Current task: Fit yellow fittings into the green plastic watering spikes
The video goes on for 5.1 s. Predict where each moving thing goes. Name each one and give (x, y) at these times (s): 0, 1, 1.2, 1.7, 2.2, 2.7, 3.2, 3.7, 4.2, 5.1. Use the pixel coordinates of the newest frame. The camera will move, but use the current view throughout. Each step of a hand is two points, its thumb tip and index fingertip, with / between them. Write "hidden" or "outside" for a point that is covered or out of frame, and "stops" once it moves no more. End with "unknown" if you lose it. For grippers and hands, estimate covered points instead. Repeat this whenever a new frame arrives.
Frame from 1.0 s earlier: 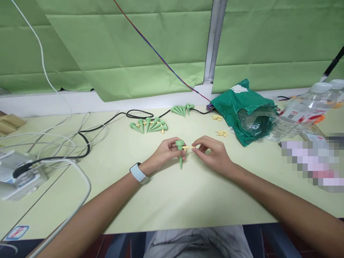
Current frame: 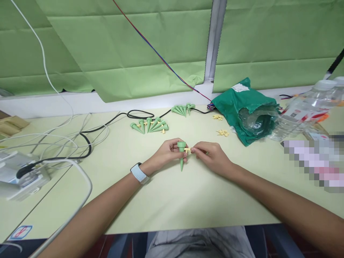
left hand: (190, 154)/(189, 150) (191, 155)/(189, 151) (191, 155)/(189, 151) (191, 156)/(190, 152) (191, 156)/(193, 150) (191, 155)/(194, 144) (191, 155)/(194, 143) (191, 155)/(194, 142) (192, 156)/(196, 144) (192, 155)/(194, 141)

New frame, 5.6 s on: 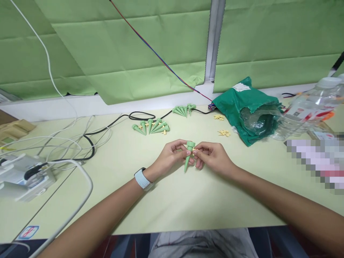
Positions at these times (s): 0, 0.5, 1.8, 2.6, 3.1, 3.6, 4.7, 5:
green watering spike: (189, 153) (177, 141) (165, 133) stops
small yellow screw plug: (195, 152) (179, 147) hidden hidden hidden hidden hidden hidden
green watering spike: (193, 107) (193, 107) (193, 107) (189, 110) (187, 112) (179, 150) (174, 149) (178, 151)
yellow valve fitting: hidden hidden hidden hidden hidden hidden (209, 120) (191, 147)
left hand: (192, 152)/(193, 145) (178, 142)/(181, 136) (153, 135)/(157, 133) (167, 137)/(169, 131) (165, 134)/(167, 130) (178, 140)/(180, 144) (180, 142)/(181, 143) (184, 145)/(184, 143)
right hand: (192, 151)/(193, 156) (195, 155)/(193, 158) (197, 148)/(193, 150) (184, 110)/(183, 109) (190, 117)/(187, 117) (192, 168)/(183, 170) (207, 122)/(205, 121) (191, 149)/(193, 148)

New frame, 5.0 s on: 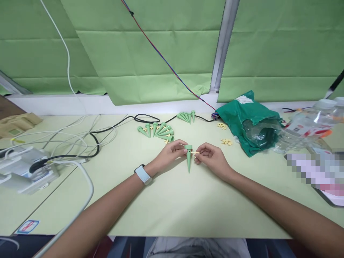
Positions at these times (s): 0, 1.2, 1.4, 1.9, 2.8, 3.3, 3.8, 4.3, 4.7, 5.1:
green watering spike: (189, 156) (192, 162) (191, 164) (192, 165) (192, 165) (192, 163) (190, 159) (190, 158) (189, 159) (191, 161)
yellow valve fitting: (195, 153) (194, 158) (193, 159) (194, 161) (194, 159) (196, 159) (193, 154) (194, 155) (194, 156) (196, 158)
small yellow screw plug: hidden hidden hidden hidden hidden hidden (227, 143) (208, 153) (202, 158) (199, 160)
left hand: (189, 151)/(189, 149) (192, 158)/(188, 154) (192, 158)/(188, 155) (193, 161)/(189, 157) (194, 160)/(189, 156) (193, 157)/(191, 153) (192, 154)/(189, 149) (193, 156)/(191, 150) (193, 157)/(191, 151) (194, 159)/(193, 152)
right hand: (195, 155)/(198, 154) (195, 159)/(195, 159) (194, 161)/(195, 161) (195, 164)/(195, 165) (194, 162)/(196, 162) (210, 146)/(208, 148) (232, 146)/(231, 146) (212, 155)/(210, 153) (205, 161)/(203, 160) (203, 162)/(201, 162)

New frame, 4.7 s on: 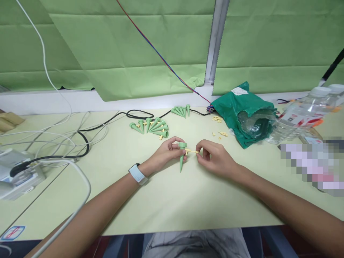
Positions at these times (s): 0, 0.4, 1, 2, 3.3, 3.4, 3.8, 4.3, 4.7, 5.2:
left hand: (187, 151)/(186, 145) (188, 153)/(187, 147) (189, 156)/(187, 149) (192, 159)/(190, 148) (196, 156)/(196, 158) (196, 157)/(196, 159) (195, 155)/(196, 157) (195, 156)/(197, 159) (196, 157)/(198, 160) (195, 159)/(197, 161)
right hand: (200, 156)/(198, 154) (198, 156)/(196, 156) (193, 154)/(192, 154) (195, 160)/(193, 159) (195, 152)/(195, 158) (195, 152)/(196, 159) (195, 153)/(195, 154) (195, 153)/(197, 158) (195, 154)/(197, 160) (195, 152)/(198, 162)

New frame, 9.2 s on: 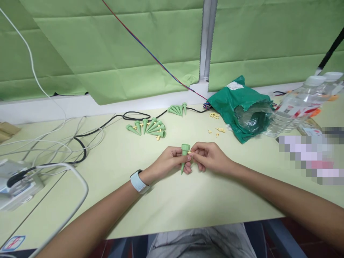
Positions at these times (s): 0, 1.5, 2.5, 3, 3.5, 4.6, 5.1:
green watering spike: (184, 156) (154, 139) stops
yellow valve fitting: (189, 153) (149, 144) hidden hidden (150, 143) stops
green watering spike: (171, 110) (171, 110) (171, 110) (171, 110) (171, 106) (182, 141) (176, 142)
yellow valve fitting: hidden hidden hidden hidden hidden (202, 118) (182, 137)
left hand: (193, 157)/(193, 162) (148, 140)/(151, 138) (165, 123)/(169, 122) (171, 107)/(168, 109) (172, 106)/(168, 105) (183, 130)/(183, 132) (179, 129)/(178, 137)
right hand: (190, 155)/(191, 158) (190, 157)/(192, 164) (189, 158)/(192, 165) (189, 156)/(192, 163) (197, 134)/(196, 139) (203, 118)/(200, 117) (181, 138)/(184, 137)

